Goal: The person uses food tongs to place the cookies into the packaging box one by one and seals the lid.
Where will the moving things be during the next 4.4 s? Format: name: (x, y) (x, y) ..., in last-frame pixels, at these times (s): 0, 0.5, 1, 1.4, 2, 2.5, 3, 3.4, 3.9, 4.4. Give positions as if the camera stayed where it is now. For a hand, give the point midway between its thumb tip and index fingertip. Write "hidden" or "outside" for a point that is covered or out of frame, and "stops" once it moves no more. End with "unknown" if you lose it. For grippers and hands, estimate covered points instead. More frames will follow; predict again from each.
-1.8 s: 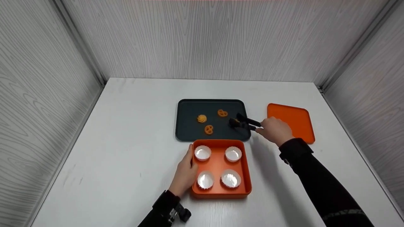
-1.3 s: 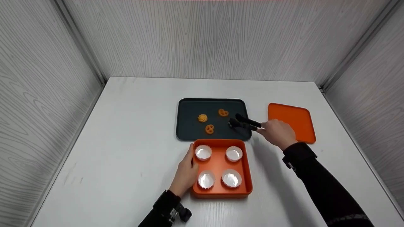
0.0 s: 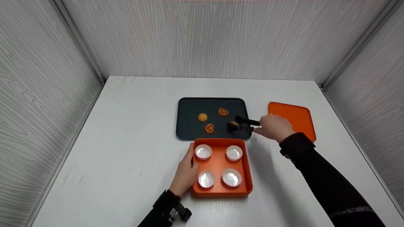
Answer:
black food tongs: (251, 125) (246, 121) (249, 123) (251, 123) (257, 140) (256, 146) (253, 146) (253, 147) (254, 145) (255, 135)
flower-shaped yellow cookie: (234, 124) (234, 127) (234, 132) (234, 136) (233, 142) (234, 149) (234, 149) (234, 149) (233, 155) (233, 155)
right hand: (257, 129) (252, 119) (255, 122) (260, 126) (267, 143) (266, 147) (263, 147) (263, 148) (264, 147) (265, 138)

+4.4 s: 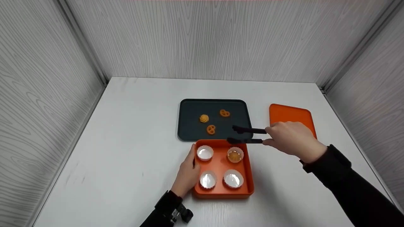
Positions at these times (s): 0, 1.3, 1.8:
black food tongs: (257, 136) (240, 113) (234, 109)
right hand: (267, 139) (248, 115) (240, 109)

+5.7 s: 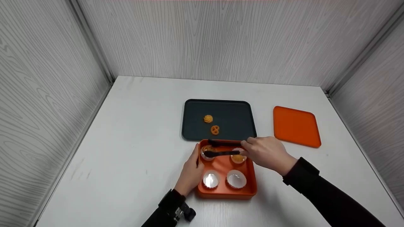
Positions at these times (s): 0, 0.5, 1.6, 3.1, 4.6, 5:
black food tongs: (234, 148) (232, 149) (233, 148) (235, 133) (237, 129) (240, 128)
right hand: (241, 148) (240, 148) (239, 147) (241, 139) (244, 134) (248, 133)

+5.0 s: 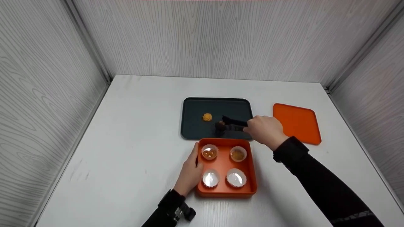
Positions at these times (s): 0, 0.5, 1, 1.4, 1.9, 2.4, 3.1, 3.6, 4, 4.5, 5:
black food tongs: (240, 126) (245, 126) (255, 145) (261, 164) (261, 174) (260, 175) (261, 172) (263, 160) (263, 145) (254, 131) (241, 125)
pretzel-shaped cookie: (221, 124) (224, 123) (229, 141) (234, 162) (234, 172) (234, 175) stops
right hand: (248, 131) (254, 131) (266, 149) (273, 168) (272, 176) (270, 178) (271, 176) (274, 163) (273, 151) (260, 136) (248, 130)

